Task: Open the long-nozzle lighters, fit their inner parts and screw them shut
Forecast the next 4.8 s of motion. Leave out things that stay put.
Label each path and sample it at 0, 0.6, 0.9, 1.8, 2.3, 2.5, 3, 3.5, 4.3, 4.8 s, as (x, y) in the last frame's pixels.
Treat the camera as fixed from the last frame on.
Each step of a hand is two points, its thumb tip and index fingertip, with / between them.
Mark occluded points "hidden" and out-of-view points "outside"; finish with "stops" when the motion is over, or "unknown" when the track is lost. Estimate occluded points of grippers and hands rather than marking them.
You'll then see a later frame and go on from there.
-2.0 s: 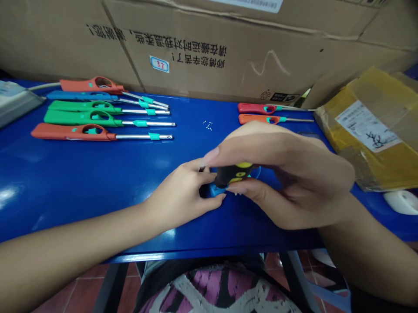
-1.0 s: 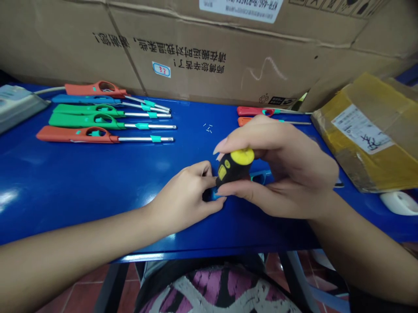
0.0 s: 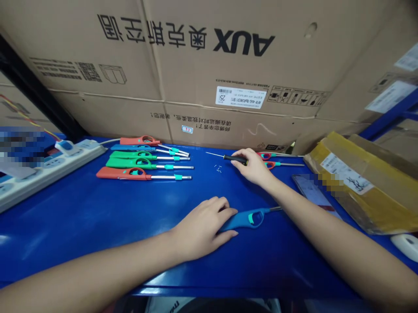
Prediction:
blue long-nozzle lighter: (250, 218) (245, 215) (242, 193) (239, 191) (239, 190) (239, 186) (238, 180) (261, 159) (267, 155) (267, 155)
orange long-nozzle lighter body: (129, 174) (129, 174) (129, 174) (129, 174) (129, 174) (129, 174) (129, 174) (141, 175) (162, 190) (225, 220)
left hand: (238, 235)/(239, 215) (233, 227)/(233, 215) (231, 208)/(231, 199) (230, 208)/(233, 192) (231, 206)/(235, 191) (230, 200)/(230, 187) (223, 193)/(221, 180) (145, 175)/(156, 165) (180, 194)/(182, 195) (224, 233)/(237, 214)
right hand: (230, 161)/(232, 156) (241, 160)/(238, 151) (282, 152)/(281, 154) (251, 170)/(250, 176) (250, 169)/(248, 177) (251, 170)/(254, 182) (245, 185)/(238, 175) (258, 161)/(257, 155) (250, 166)/(242, 163) (248, 232)/(256, 225)

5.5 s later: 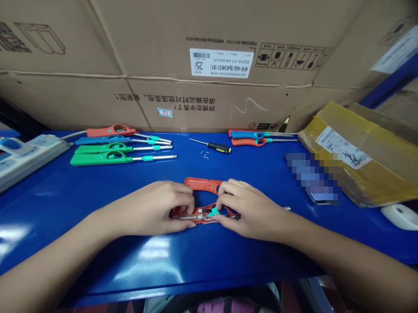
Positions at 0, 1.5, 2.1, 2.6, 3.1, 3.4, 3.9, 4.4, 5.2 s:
orange long-nozzle lighter body: (204, 216) (213, 217) (215, 225) (218, 230) (219, 230) (219, 230) (219, 230) (219, 230) (213, 216)
orange lighter cover half: (206, 185) (211, 185) (211, 185) (211, 185) (212, 186) (212, 178) stops
green plastic trigger: (214, 211) (229, 189) (229, 189) (229, 189) (229, 189) stops
metal nozzle with wired igniter: (286, 209) (256, 211) (250, 203) (256, 199) (252, 204) (252, 204) (233, 203) (248, 201) (257, 185)
clear gas tank: (189, 217) (201, 192) (201, 192) (201, 192) (201, 192) (201, 192) (193, 196) (204, 195) (199, 196)
left hand: (194, 222)/(185, 222) (213, 229)/(208, 215) (210, 239)/(208, 221) (211, 239)/(209, 220) (195, 185)/(199, 182) (196, 183)/(195, 183) (198, 200)/(198, 195) (206, 220)/(205, 207) (194, 202)/(195, 193)
right hand: (218, 214)/(222, 212) (250, 219)/(246, 218) (251, 201)/(246, 202) (253, 202)/(249, 206) (236, 190)/(235, 187) (236, 187)/(238, 189) (233, 202)/(234, 197) (249, 202)/(250, 195) (246, 181)/(245, 182)

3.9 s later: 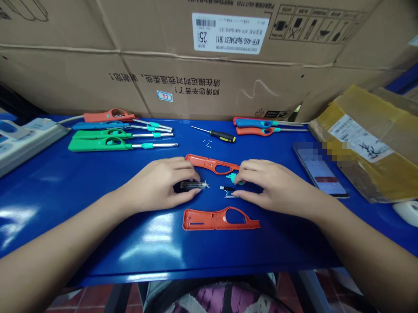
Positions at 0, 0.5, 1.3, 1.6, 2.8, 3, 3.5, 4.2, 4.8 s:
orange long-nozzle lighter body: (221, 220) (220, 220) (214, 206) stops
green plastic trigger: (232, 177) (232, 177) (232, 177) (232, 177) (234, 175) (230, 171) (216, 195) (222, 190) (251, 158)
metal nozzle with wired igniter: (236, 194) (252, 192) (262, 176) (252, 179) (252, 177) (252, 177) (252, 177) (252, 177) (255, 178)
clear gas tank: (193, 185) (206, 184) (200, 185) (200, 185) (198, 183) (198, 183) hidden hidden hidden
left hand: (199, 189)/(199, 184) (207, 210)/(206, 196) (195, 192)/(195, 182) (190, 168)/(191, 168) (201, 186)/(202, 182) (205, 186)/(209, 177) (219, 208)/(225, 190) (220, 197)/(229, 188) (222, 179)/(221, 178)
right hand: (235, 193)/(237, 188) (253, 193)/(254, 187) (251, 172)/(249, 172) (241, 181)/(242, 182) (241, 177)/(243, 177) (236, 178)/(241, 180) (224, 202)/(231, 201) (220, 207)/(224, 190) (246, 158)/(250, 158)

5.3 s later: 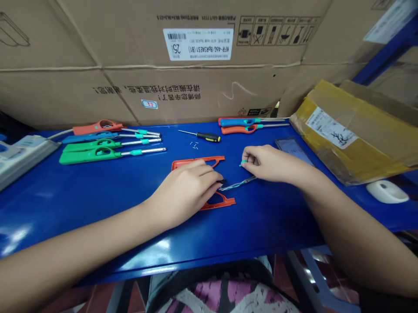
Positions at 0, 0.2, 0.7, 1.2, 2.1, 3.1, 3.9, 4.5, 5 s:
orange long-nozzle lighter body: (206, 205) (206, 205) (212, 204) (210, 198) (202, 204) (198, 203) stops
green plastic trigger: (244, 163) (244, 171) (225, 196) (219, 203) (215, 196) (209, 198) (205, 198) (203, 195) (207, 194)
metal nozzle with wired igniter: (248, 180) (251, 194) (239, 201) (238, 206) (236, 203) hidden (226, 198) (223, 196) (227, 197)
left hand: (220, 185)/(223, 182) (217, 196)/(222, 193) (206, 203)/(213, 200) (204, 206)/(211, 203) (203, 196)/(210, 193) (198, 198)/(206, 191) (195, 218)/(204, 194) (194, 209)/(200, 189) (194, 208)/(200, 190)
right hand: (245, 167)/(247, 167) (245, 173)/(249, 175) (226, 199)/(224, 202) (215, 206)/(216, 203) (211, 199)/(212, 198) (211, 206)/(206, 196) (206, 205)/(203, 201) (206, 199)/(201, 198) (210, 197)/(206, 195)

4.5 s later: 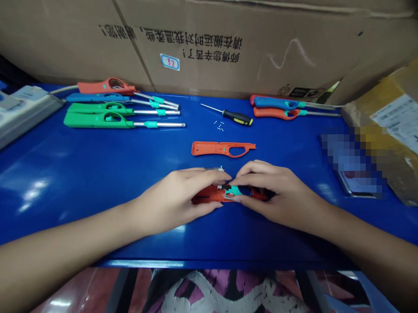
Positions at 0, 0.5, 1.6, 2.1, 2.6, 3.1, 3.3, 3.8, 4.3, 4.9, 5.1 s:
orange long-nozzle lighter body: (219, 193) (219, 194) (229, 190) stops
green plastic trigger: (233, 190) (237, 190) (240, 187) (240, 188) (240, 189) (241, 191) (241, 191) (240, 191) (239, 191) (240, 194) (242, 195)
metal nozzle with wired igniter: (256, 195) (260, 196) (256, 195) (257, 196) (279, 198) (281, 200) (281, 200) (281, 201) (270, 201) (283, 201) (281, 203)
left hand: (218, 204)/(230, 182) (220, 204)/(231, 184) (218, 204)/(236, 186) (219, 203)/(237, 186) (219, 203)/(237, 186) (219, 204)/(238, 186) (220, 205)/(238, 186) (220, 205)/(237, 187) (221, 205)/(237, 186) (220, 202)/(243, 190) (220, 203)/(242, 195)
right hand: (236, 196)/(229, 193) (240, 194)/(235, 190) (254, 189)/(250, 198) (255, 191)/(250, 198) (254, 192)/(252, 201) (256, 193)/(255, 203) (256, 193)/(255, 203) (257, 192)/(255, 200) (254, 191)/(253, 189) (262, 206)/(262, 189) (261, 208)/(263, 196)

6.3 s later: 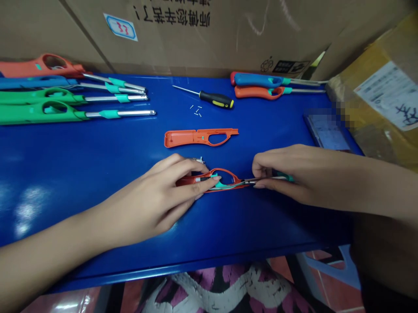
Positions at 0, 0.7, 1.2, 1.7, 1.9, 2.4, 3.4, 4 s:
metal nozzle with wired igniter: (265, 180) (251, 184) (252, 181) (244, 181) (237, 183) (254, 176) (254, 173) (228, 185)
left hand: (196, 194)/(223, 182) (196, 193)/(221, 184) (196, 193)/(222, 183) (196, 192)/(224, 180) (197, 193)/(222, 175) (198, 191)/(219, 168) stops
right hand: (259, 184)/(264, 186) (258, 183)/(258, 193) (251, 182)/(258, 180) (236, 183)/(244, 175) (235, 181)/(239, 170) (231, 187)/(235, 174) (231, 183)/(235, 174) (233, 185)/(234, 188)

